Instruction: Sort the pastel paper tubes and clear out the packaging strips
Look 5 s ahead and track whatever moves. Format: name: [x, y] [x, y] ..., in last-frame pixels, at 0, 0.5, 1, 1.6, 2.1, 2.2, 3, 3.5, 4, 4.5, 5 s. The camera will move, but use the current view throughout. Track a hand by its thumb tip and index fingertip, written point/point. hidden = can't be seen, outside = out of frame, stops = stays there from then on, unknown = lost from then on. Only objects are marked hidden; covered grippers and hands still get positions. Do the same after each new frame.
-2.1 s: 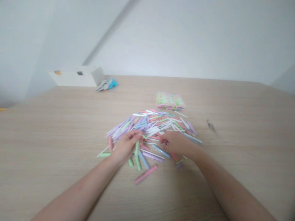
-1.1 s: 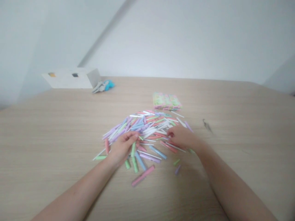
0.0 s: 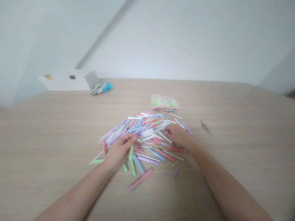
green pen barrel: [131, 152] [131, 153] [131, 153] [131, 160] [133, 165] [133, 165] [137, 168] [137, 163] [136, 156] [142, 151] [141, 153]
small green pen plunger: [139, 141] [139, 141] [139, 140] [143, 142] [146, 147] [145, 147] [149, 150] [150, 145] [142, 158] [146, 156] [152, 145]
left hand: [139, 138]/[139, 140] [139, 138]/[138, 142] [139, 138]/[139, 140] [139, 141]/[142, 139] [142, 144]/[146, 144] [143, 145]/[146, 144] [147, 149]/[149, 147] [144, 144]/[147, 143] [137, 138]/[137, 133] [143, 149]/[146, 137] [142, 145]/[144, 138]
right hand: [167, 132]/[165, 133] [163, 134]/[162, 135] [165, 127]/[163, 129] [152, 146]/[152, 144] [152, 152]/[149, 148] [152, 154]/[150, 151] [151, 152]/[147, 152] [151, 147]/[151, 150] [143, 161]/[144, 164] [147, 160]/[144, 161] [154, 148]/[153, 151]

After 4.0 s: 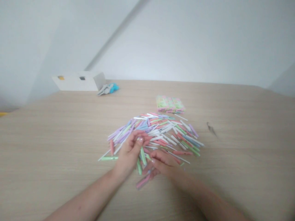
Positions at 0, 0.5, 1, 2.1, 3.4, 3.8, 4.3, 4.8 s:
green pen barrel: [143, 155] [149, 150] [148, 152] [149, 156] [148, 155] [147, 154] [142, 149] [141, 149]
small green pen plunger: [148, 157] [153, 155] [159, 145] [167, 144] [157, 147] hidden hidden hidden
left hand: [144, 137]/[144, 132] [150, 148]/[152, 137] [150, 144]/[151, 138] [155, 152]/[159, 146] [157, 152]/[159, 148] [155, 150]/[156, 148] [149, 141]/[151, 140] [147, 140]/[149, 135]
right hand: [150, 160]/[150, 163] [154, 159]/[150, 160] [161, 148]/[159, 151] [168, 141]/[168, 140] [159, 148]/[155, 147] [159, 151]/[152, 144] [177, 136]/[174, 134] [158, 148]/[153, 147]

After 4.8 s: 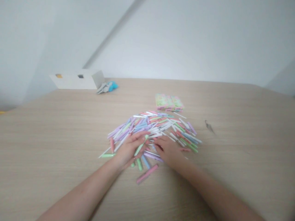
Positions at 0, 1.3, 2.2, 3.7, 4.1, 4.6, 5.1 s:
green pen barrel: [141, 146] [136, 141] [141, 149] [141, 154] [136, 144] [133, 140] [132, 139]
white pen refill: hidden hidden [160, 129] [154, 137] [144, 126] [139, 122] [137, 119]
left hand: [147, 138]/[149, 133] [141, 132]/[143, 130] [147, 142]/[151, 139] [151, 144]/[155, 145] [142, 134]/[144, 133] [138, 130]/[140, 128] [136, 129]/[138, 128]
right hand: [157, 145]/[153, 144] [160, 142]/[160, 144] [159, 129]/[158, 129] [152, 133]/[154, 139] [152, 148]/[153, 148] [157, 147]/[158, 149] [154, 145]/[156, 146]

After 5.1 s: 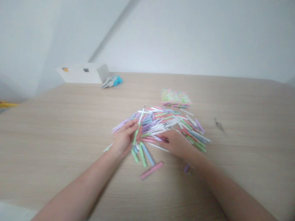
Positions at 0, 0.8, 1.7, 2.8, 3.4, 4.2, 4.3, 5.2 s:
green pen barrel: [136, 134] [135, 134] [131, 131] [127, 127] [120, 124] [120, 123] [120, 124] [141, 141]
white pen refill: [142, 115] [140, 113] [134, 110] [127, 107] [119, 103] [117, 102] [118, 103] [151, 125]
green pen barrel: [143, 157] [143, 157] [143, 157] [134, 152] [134, 153] [145, 160] [146, 164] [146, 164]
left hand: [141, 125]/[143, 124] [139, 124]/[141, 122] [135, 120]/[137, 119] [131, 118]/[131, 117] [123, 114]/[123, 111] [121, 114]/[121, 110] [122, 114]/[122, 110] [149, 132]/[152, 132]
right hand: [159, 141]/[161, 143] [155, 143]/[151, 142] [157, 134]/[152, 133] [157, 140]/[150, 137] [138, 143]/[129, 136] [148, 142]/[142, 142] [138, 152]/[135, 150] [162, 127]/[161, 128]

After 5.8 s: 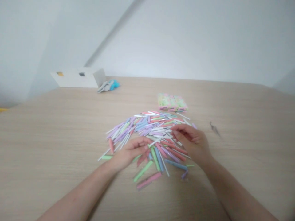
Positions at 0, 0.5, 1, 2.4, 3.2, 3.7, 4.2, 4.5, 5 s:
green pen barrel: [141, 153] [142, 153] [142, 152] [138, 148] [133, 139] [138, 145] [142, 150] stops
white pen refill: [155, 142] [157, 143] [157, 144] [153, 142] [143, 125] [151, 133] [157, 144] stops
green tapered pen tube: hidden hidden hidden hidden hidden [175, 132] [181, 134] [182, 135] [176, 139]
left hand: [149, 147]/[154, 147] [150, 149]/[154, 149] [150, 150]/[155, 149] [150, 148]/[151, 145] [140, 134]/[140, 131] [145, 142]/[147, 140] [150, 150]/[152, 149] stops
right hand: [175, 131]/[171, 130] [171, 136]/[168, 135] [167, 142]/[165, 141] [165, 139]/[163, 131] [147, 143]/[149, 142] [173, 130]/[175, 127] [180, 136]/[181, 132] [181, 136]/[181, 133] [173, 141]/[174, 137]

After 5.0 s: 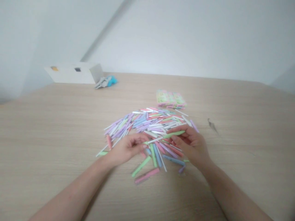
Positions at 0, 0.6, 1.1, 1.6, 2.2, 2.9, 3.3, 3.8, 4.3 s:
green tapered pen tube: [174, 134] [176, 136] [176, 138] [175, 139] [175, 138] [175, 139] [176, 141] [174, 141] [178, 138]
left hand: [149, 147]/[151, 146] [148, 146]/[152, 143] [148, 146]/[152, 143] [148, 146]/[152, 143] [146, 146]/[157, 141] [146, 147]/[157, 141] [146, 147]/[157, 141] [145, 146]/[156, 141] [145, 145]/[154, 140]
right hand: [172, 137]/[172, 133] [173, 139]/[176, 135] [173, 141]/[174, 137] [173, 142]/[173, 138] [172, 140]/[171, 137] [173, 140]/[171, 140] [173, 144]/[172, 142] [171, 143]/[170, 141] [173, 142]/[174, 137]

